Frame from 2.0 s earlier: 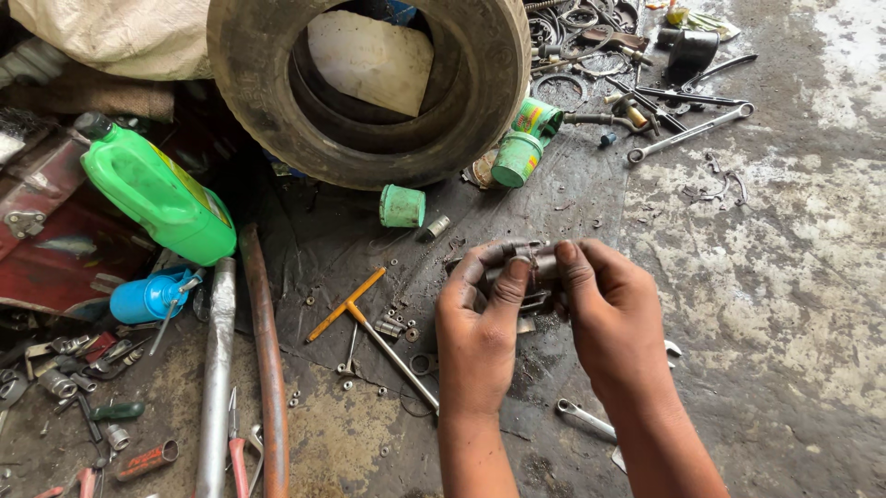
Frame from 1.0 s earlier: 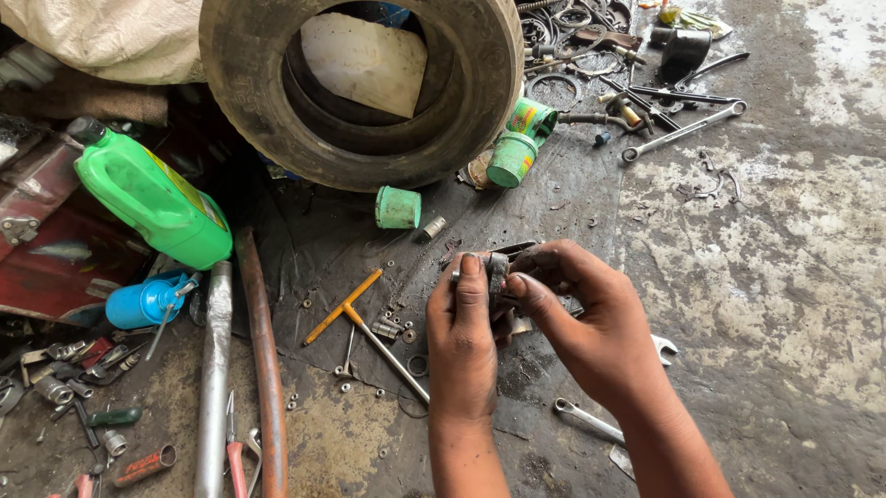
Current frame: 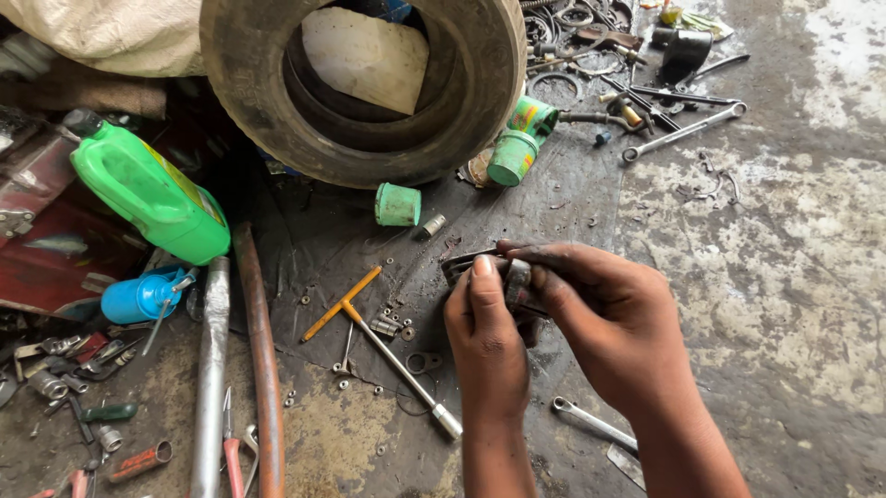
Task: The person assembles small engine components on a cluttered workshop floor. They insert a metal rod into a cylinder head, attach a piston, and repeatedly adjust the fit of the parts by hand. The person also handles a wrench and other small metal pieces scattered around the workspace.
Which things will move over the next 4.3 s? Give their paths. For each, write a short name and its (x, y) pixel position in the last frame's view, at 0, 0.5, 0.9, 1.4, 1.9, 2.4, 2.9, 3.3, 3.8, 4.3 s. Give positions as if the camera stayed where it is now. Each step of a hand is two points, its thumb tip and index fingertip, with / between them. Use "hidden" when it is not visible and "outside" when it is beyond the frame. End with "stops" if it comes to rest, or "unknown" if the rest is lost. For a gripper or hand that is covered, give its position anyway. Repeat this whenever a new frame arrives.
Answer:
small flanged metal tensioner: (514, 281) (505, 275) (501, 274) (472, 281) (492, 266) (491, 279) (477, 279) (497, 285) (489, 282) (486, 276)
left hand: (476, 256)/(524, 274) (471, 260)/(509, 277) (464, 259)/(507, 271) (414, 262)/(470, 265) (452, 254)/(493, 262) (455, 265)/(491, 270) (444, 267)/(478, 276) (470, 276)/(493, 279) (449, 268)/(487, 281) (489, 274)/(496, 273)
right hand: (539, 279)/(519, 252) (527, 283)/(521, 270) (525, 289)/(506, 266) (635, 228)/(647, 185) (504, 287)/(503, 259) (515, 297)/(502, 274) (500, 297)/(488, 273) (516, 307)/(522, 288) (518, 306)/(509, 283) (589, 257)/(568, 249)

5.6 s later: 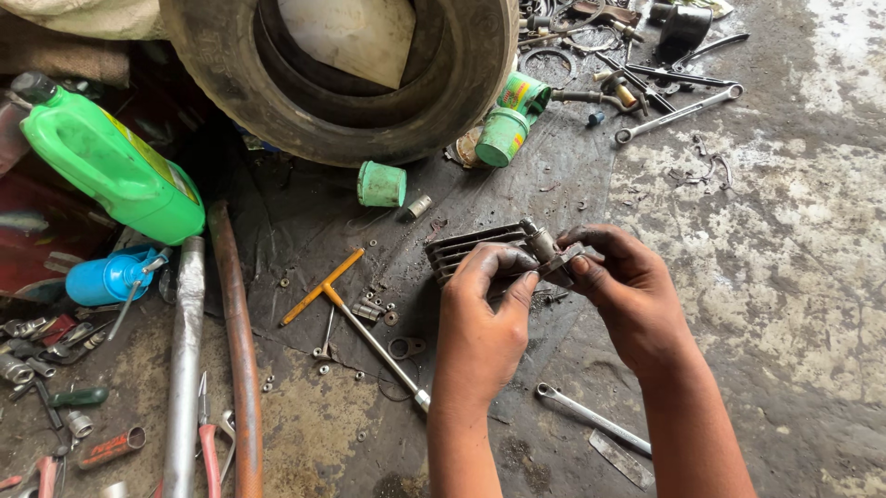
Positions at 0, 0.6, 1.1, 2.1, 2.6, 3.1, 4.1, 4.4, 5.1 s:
small flanged metal tensioner: (554, 255) (551, 251) (660, 221) (548, 237) (523, 256) stops
left hand: (534, 273)/(525, 264) (521, 275)/(521, 257) (565, 284)/(566, 282) (488, 270)/(497, 277) (494, 265)/(498, 252) (508, 244)/(504, 249) (511, 249)/(504, 262) (510, 246)/(502, 259) (473, 243)/(480, 252)
right hand: (577, 263)/(568, 243) (574, 254)/(571, 231) (684, 222)/(684, 209) (579, 235)/(572, 241) (551, 251)/(546, 254) (545, 248)/(549, 245) (547, 250)/(541, 246) (547, 248)/(541, 240) (595, 291)/(599, 274)

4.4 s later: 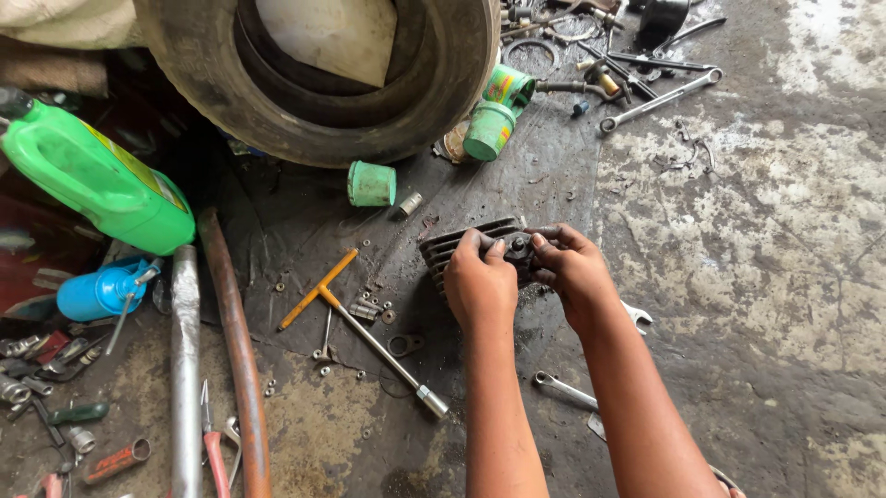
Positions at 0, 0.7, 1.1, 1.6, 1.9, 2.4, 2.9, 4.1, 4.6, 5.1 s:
small dark bolt: (548, 289) (548, 289) (544, 267) (539, 239) (533, 244) (532, 243) (531, 242) hidden (536, 240) (534, 243)
left hand: (499, 242)/(492, 254) (464, 240)/(471, 249) (460, 246)/(471, 243) (458, 248)/(473, 245) (460, 247)/(474, 246) (477, 248)/(488, 241) (472, 247)/(486, 242) stops
right hand: (536, 241)/(529, 234) (584, 282)/(587, 265) (548, 286)/(554, 277) (554, 236)/(546, 232) (540, 238)/(544, 236) (527, 241)/(531, 231) (533, 246)/(536, 235) (525, 244)/(540, 236) (528, 255)/(541, 225) (530, 245)/(543, 236)

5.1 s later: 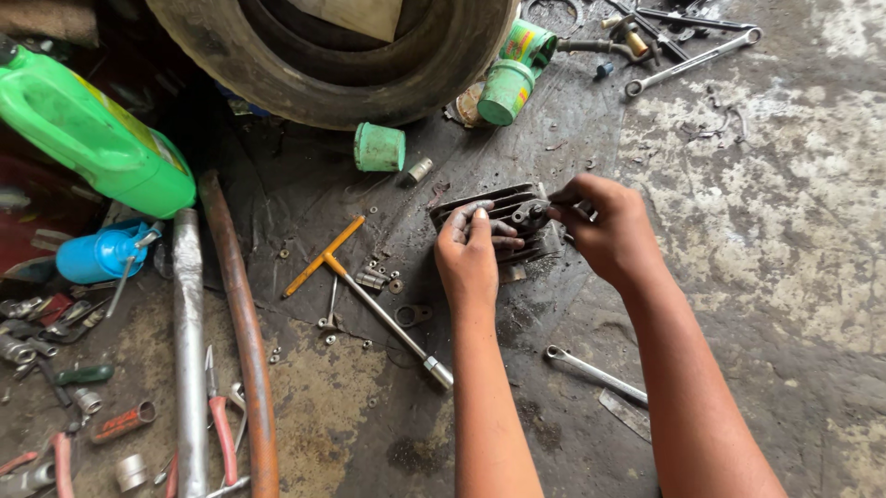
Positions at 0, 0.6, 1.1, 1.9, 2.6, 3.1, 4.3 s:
right hand: (546, 211)/(560, 202) (544, 222)/(549, 194) (544, 213)/(557, 204) (542, 210)/(558, 206) (550, 214)/(549, 202) (549, 214)/(550, 199) (591, 226)/(610, 184)

